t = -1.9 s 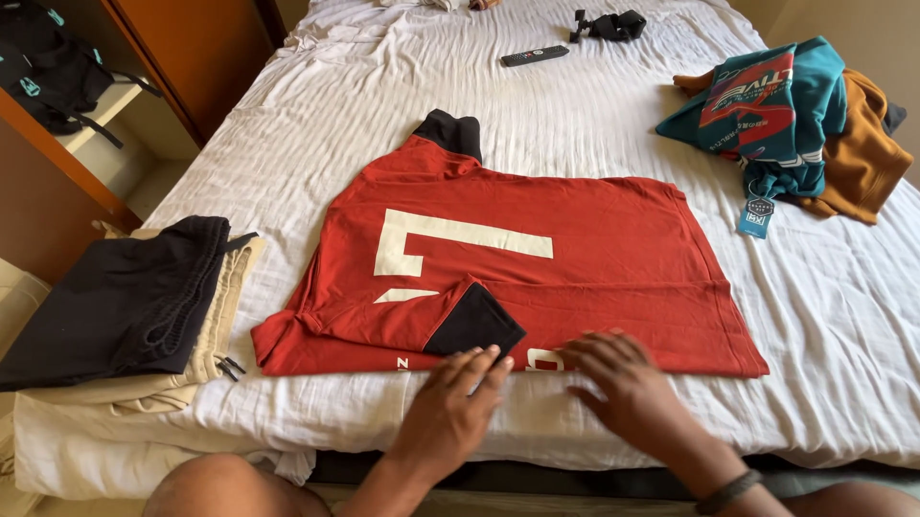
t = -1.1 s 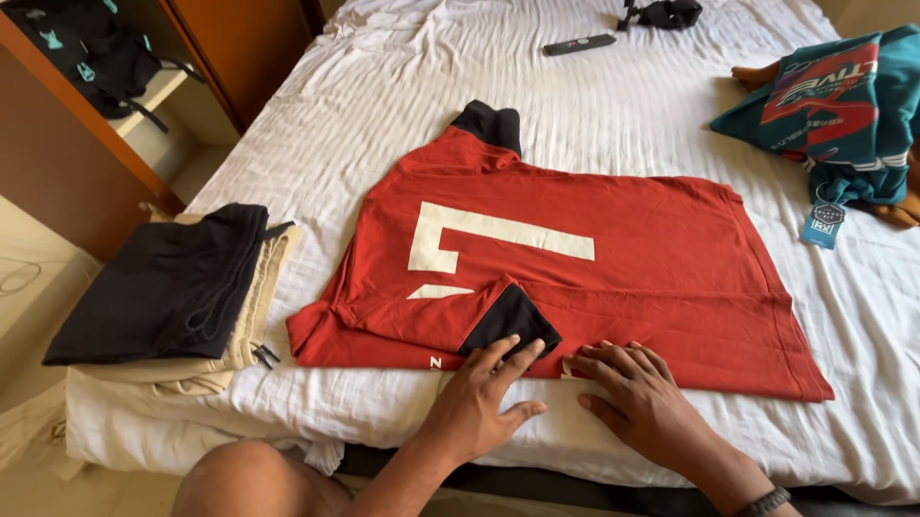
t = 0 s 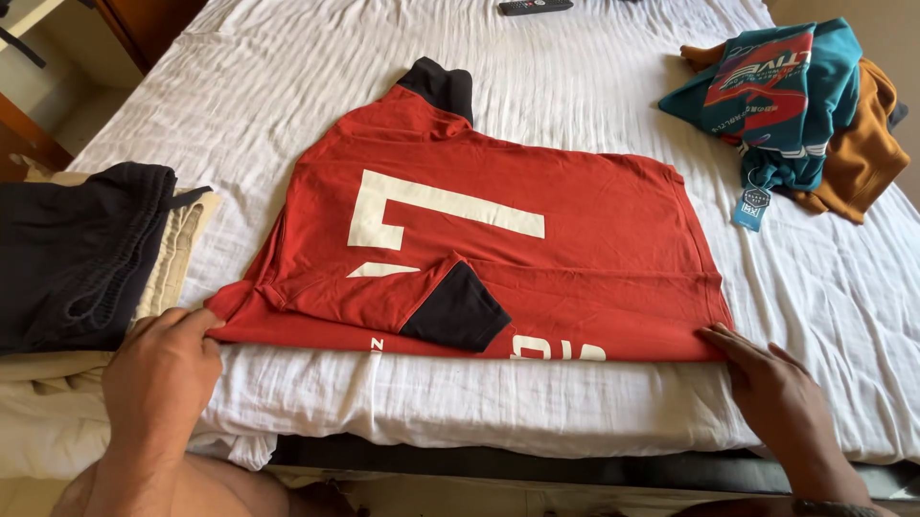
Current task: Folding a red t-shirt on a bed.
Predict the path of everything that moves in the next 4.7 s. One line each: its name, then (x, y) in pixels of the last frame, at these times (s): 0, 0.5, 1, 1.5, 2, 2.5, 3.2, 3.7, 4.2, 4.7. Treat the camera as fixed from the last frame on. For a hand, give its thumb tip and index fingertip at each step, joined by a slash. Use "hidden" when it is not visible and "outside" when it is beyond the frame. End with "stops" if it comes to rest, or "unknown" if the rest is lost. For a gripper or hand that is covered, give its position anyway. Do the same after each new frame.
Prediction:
left hand: (205, 337)/(213, 317) (371, 334)/(373, 296) (442, 363)/(437, 306) (415, 331)/(386, 277) (545, 350)/(521, 297) (458, 322)/(447, 273) (417, 336)/(385, 269) (310, 307)/(287, 265) (473, 349)/(456, 290) (484, 364)/(472, 302)
right hand: (729, 362)/(704, 328) (692, 340)/(684, 302) (610, 334)/(606, 290) (629, 314)/(640, 280) (552, 326)/(546, 283) (663, 301)/(671, 264) (549, 339)/(537, 299) (680, 305)/(679, 270) (549, 340)/(542, 292) (612, 305)/(607, 267)

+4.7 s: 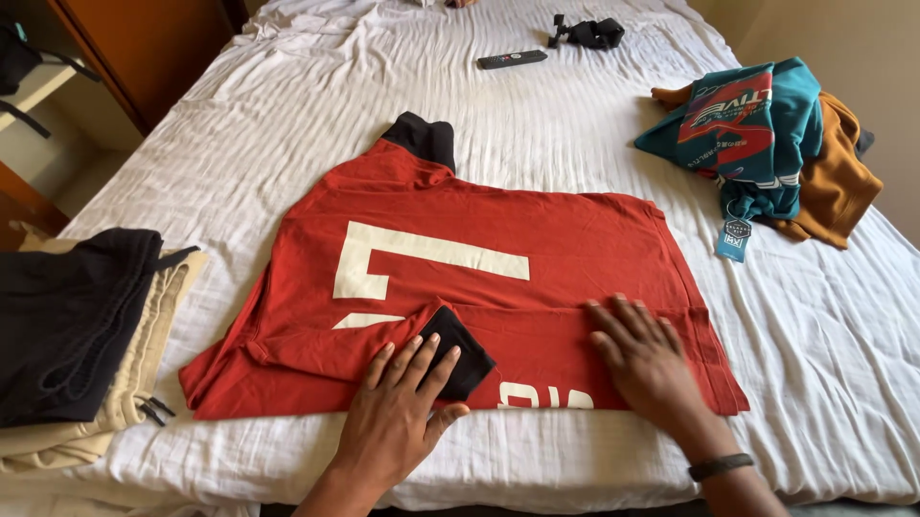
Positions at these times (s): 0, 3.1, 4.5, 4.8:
red t-shirt with black cuffs: (474, 290) (521, 280) (526, 293) (520, 297)
left hand: (466, 409)/(452, 345) (447, 282)/(462, 235) (487, 271)/(481, 205) (438, 288)/(445, 255)
right hand: (595, 341)/(589, 301) (529, 356)/(519, 339) (517, 365)/(523, 340) (530, 358)/(532, 332)

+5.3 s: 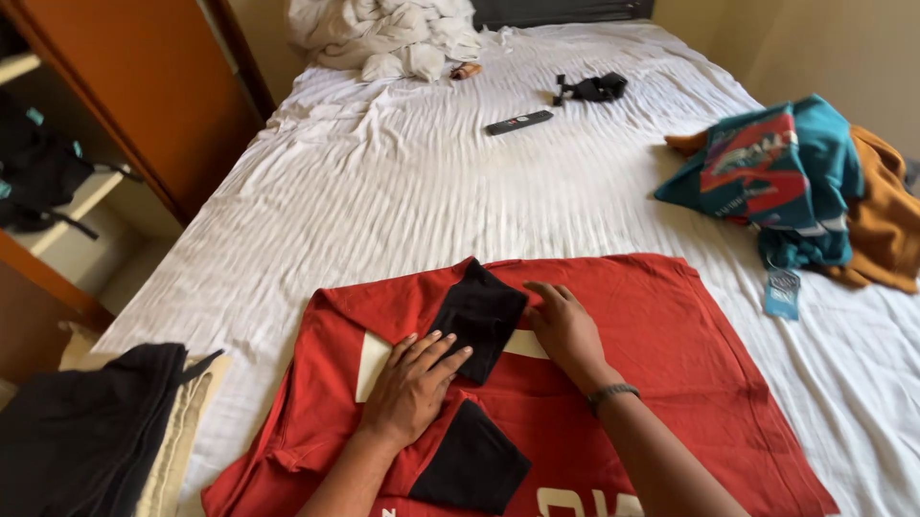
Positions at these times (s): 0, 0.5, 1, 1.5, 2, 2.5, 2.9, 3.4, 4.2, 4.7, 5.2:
red t-shirt with black cuffs: (517, 388) (498, 389) (504, 392) (504, 396) (510, 395) (510, 397) (509, 396) (501, 395) (497, 385) (496, 383) (502, 390)
left hand: (452, 374)/(467, 347) (447, 371)/(455, 344) (437, 367)/(437, 354) (441, 378)/(447, 367) (504, 398)/(479, 383) (462, 386)/(454, 390) (464, 404)/(461, 382) (459, 355)/(450, 354) (367, 332)/(364, 308) (364, 303)/(353, 305) (349, 300)/(341, 307)
right hand: (531, 312)/(527, 286) (505, 318)/(497, 296) (513, 340)/(493, 318) (512, 337)/(486, 319) (524, 330)/(522, 297) (527, 323)/(520, 298) (532, 320)/(523, 305) (497, 354)/(486, 329) (487, 355)/(470, 311) (492, 292)/(510, 300) (495, 279)/(504, 288)

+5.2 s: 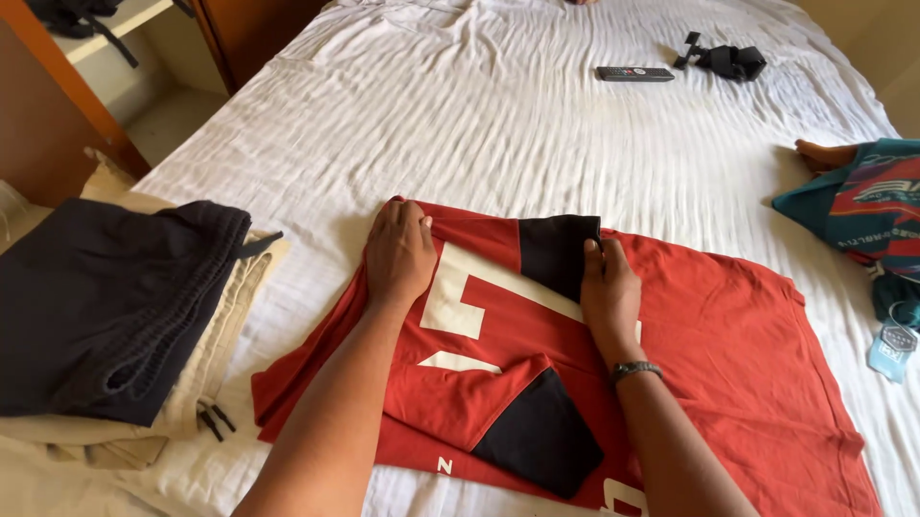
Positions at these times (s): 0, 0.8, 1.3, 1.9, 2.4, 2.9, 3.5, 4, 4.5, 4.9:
left hand: (428, 217)/(418, 222) (491, 286)/(502, 242) (496, 286)/(486, 234) (476, 265)/(463, 219) (574, 324)/(565, 257) (465, 269)/(443, 227) (442, 262)/(428, 221) (435, 258)/(421, 221) (441, 282)/(451, 245) (432, 269)/(435, 239)
right hand: (591, 242)/(593, 253) (534, 254)/(530, 229) (519, 259)/(526, 228) (552, 290)/(564, 250) (577, 284)/(575, 249) (577, 282)/(574, 250) (567, 280)/(579, 250) (549, 294)/(571, 253) (588, 294)/(564, 268) (639, 281)/(632, 274)

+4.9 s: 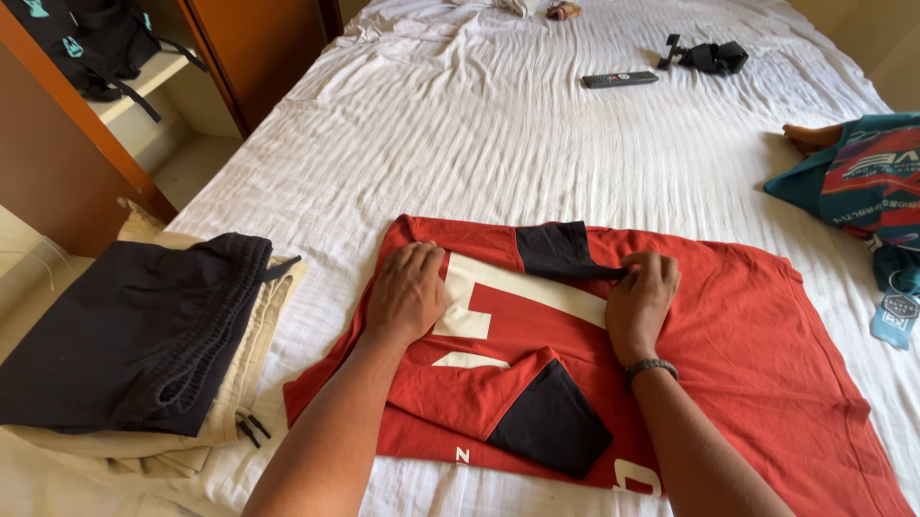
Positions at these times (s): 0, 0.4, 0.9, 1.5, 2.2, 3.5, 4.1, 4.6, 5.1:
red t-shirt with black cuffs: (578, 353) (577, 353) (571, 352) (565, 350) (566, 347) (559, 347) (564, 346) (573, 351) (584, 349)
left hand: (437, 275)/(437, 248) (441, 267)/(438, 246) (440, 264)/(439, 242) (437, 263)/(430, 232) (436, 261)/(429, 231) (431, 260)/(424, 231) (429, 253)/(411, 218) (461, 270)/(446, 229) (438, 250)/(412, 218)
right hand: (631, 271)/(623, 265) (629, 255)/(631, 245) (584, 262)/(597, 242) (658, 267)/(649, 248) (766, 265)/(771, 262) (770, 254)/(779, 256) (708, 260)/(733, 230) (497, 256)/(508, 226) (565, 272)/(580, 241)

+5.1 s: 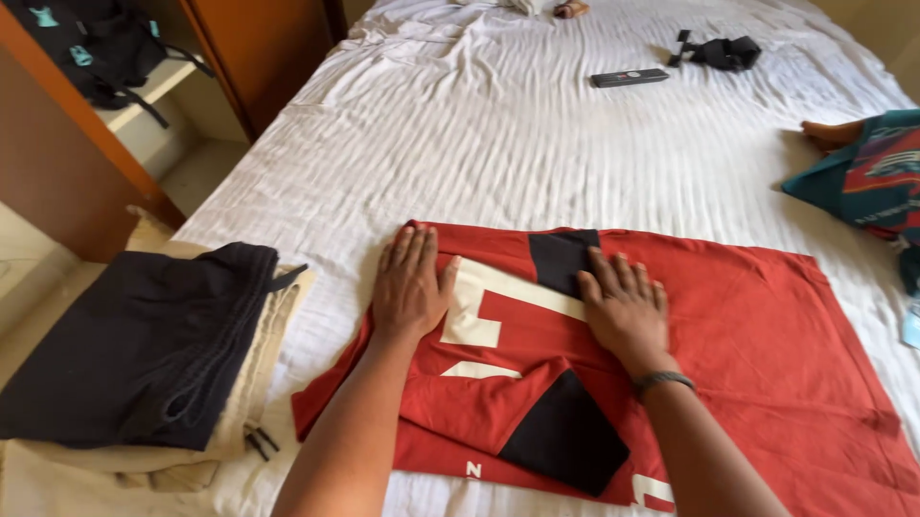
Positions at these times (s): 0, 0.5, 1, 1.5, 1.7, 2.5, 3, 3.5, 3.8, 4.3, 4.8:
red t-shirt with black cuffs: (604, 359) (580, 361) (571, 359) (574, 356) (578, 359) (598, 373) (607, 375) (602, 364) (605, 361) (597, 351) (602, 366)
left hand: (454, 261)/(428, 229) (445, 261)/(428, 233) (443, 262)/(427, 237) (443, 260)/(428, 233) (453, 271)/(439, 236) (556, 504)/(543, 419) (566, 515)/(554, 432) (456, 475)/(438, 394) (375, 462)/(359, 400) (314, 408)/(327, 419) (297, 408)/(300, 405)
right hand: (582, 281)/(596, 249) (725, 299)/(740, 270) (654, 335)/(643, 303) (829, 362)/(836, 335) (791, 477)/(794, 427) (817, 460)/(808, 409) (634, 491)/(631, 432) (805, 448)/(808, 401) (806, 453)/(811, 405) outside outside

